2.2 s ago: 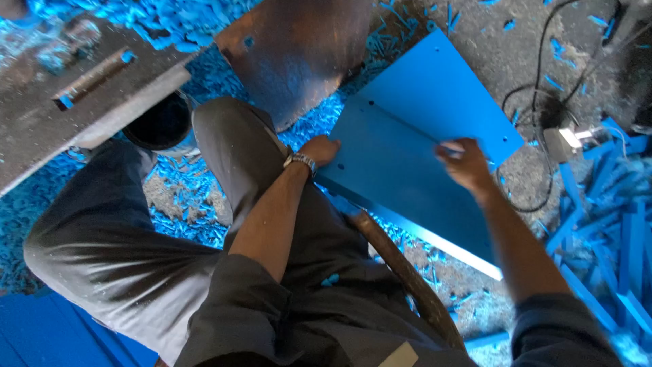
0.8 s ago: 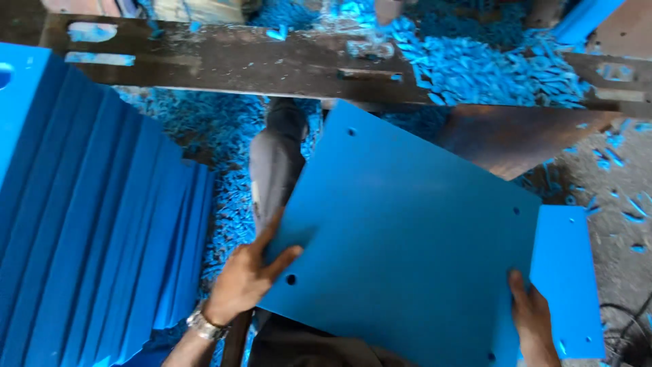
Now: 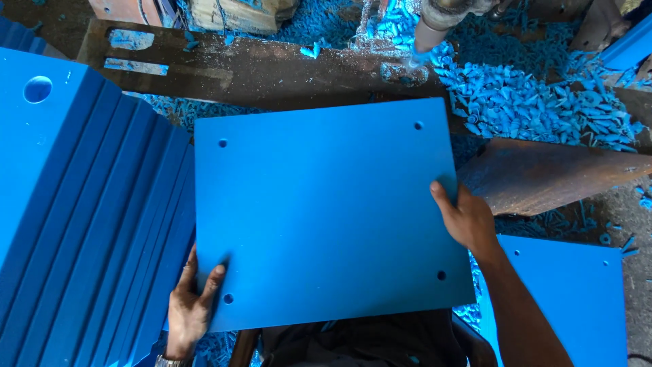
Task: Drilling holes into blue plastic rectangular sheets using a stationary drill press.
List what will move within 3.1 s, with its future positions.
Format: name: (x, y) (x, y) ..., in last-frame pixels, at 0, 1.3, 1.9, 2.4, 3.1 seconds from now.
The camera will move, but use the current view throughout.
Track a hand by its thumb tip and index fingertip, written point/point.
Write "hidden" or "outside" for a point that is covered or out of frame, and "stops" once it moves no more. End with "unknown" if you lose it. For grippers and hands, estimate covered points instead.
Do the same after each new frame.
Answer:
blue plastic sheet with four corner holes: (328, 214) (319, 205) (333, 160) (339, 152) (343, 155)
left hand: (223, 270)/(195, 243) (355, 297)/(363, 260) (349, 237)/(383, 209) (353, 186)/(342, 150) (366, 97)/(344, 50)

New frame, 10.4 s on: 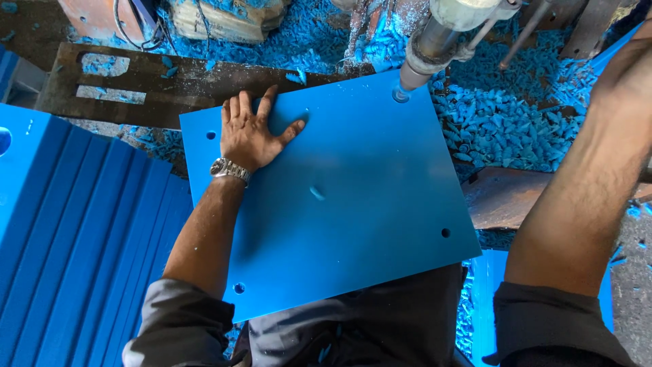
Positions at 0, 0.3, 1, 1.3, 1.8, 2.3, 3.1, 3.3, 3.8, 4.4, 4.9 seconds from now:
blue plastic sheet with four corner holes: (328, 191) (327, 192) (325, 191) (325, 194) (325, 191) (326, 190) (330, 196) (328, 195) (336, 200) (327, 205) (333, 215)
metal drill press feed handle: hidden (527, 31) (588, 13) (598, 13) (598, 15) (593, 13) (602, 13) (594, 14) (603, 61) (536, 61) (539, 66)
left hand: (301, 128)/(271, 84) (300, 127)/(271, 84) (299, 125)/(271, 85) (299, 127)/(271, 86) (298, 125)/(270, 85) (298, 126)/(270, 86) (298, 129)/(272, 88) (300, 130)/(274, 89) (304, 134)/(278, 92) (297, 138)/(269, 96) (465, 288)/(475, 241)

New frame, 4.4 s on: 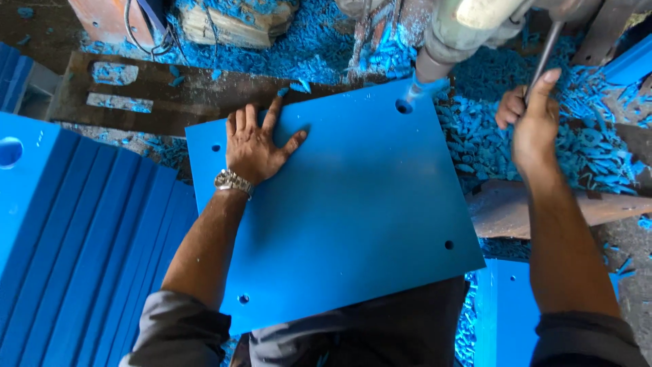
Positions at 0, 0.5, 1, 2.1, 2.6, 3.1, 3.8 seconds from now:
blue plastic sheet with four corner holes: (332, 202) (337, 211) (334, 217) (330, 230) (337, 209) (340, 205) (348, 204)
left hand: (304, 136)/(278, 94) (465, 285)/(476, 239) (464, 342)/(474, 316) outside/(241, 349) (233, 356)/(221, 327) (242, 348)/(223, 300) (267, 290)/(234, 243)
right hand: (559, 75)/(522, 110) (568, 76)/(528, 99) (570, 71)/(523, 100) (567, 68)/(525, 95) (572, 67)/(529, 88) (573, 78)/(531, 100) (573, 77)/(530, 100)

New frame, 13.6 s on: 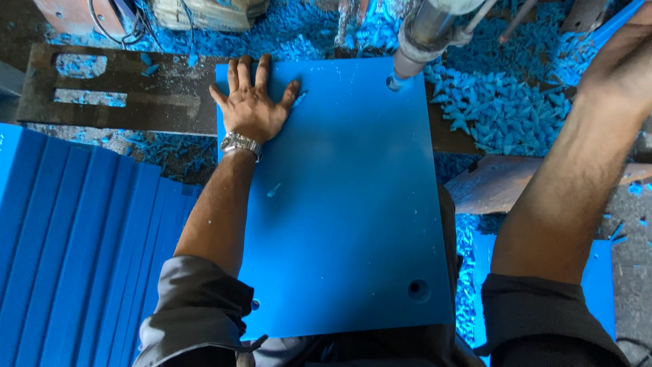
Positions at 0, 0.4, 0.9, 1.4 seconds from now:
right hand: outside/(651, 13) outside/(641, 18) outside/(629, 31) outside/(622, 53)

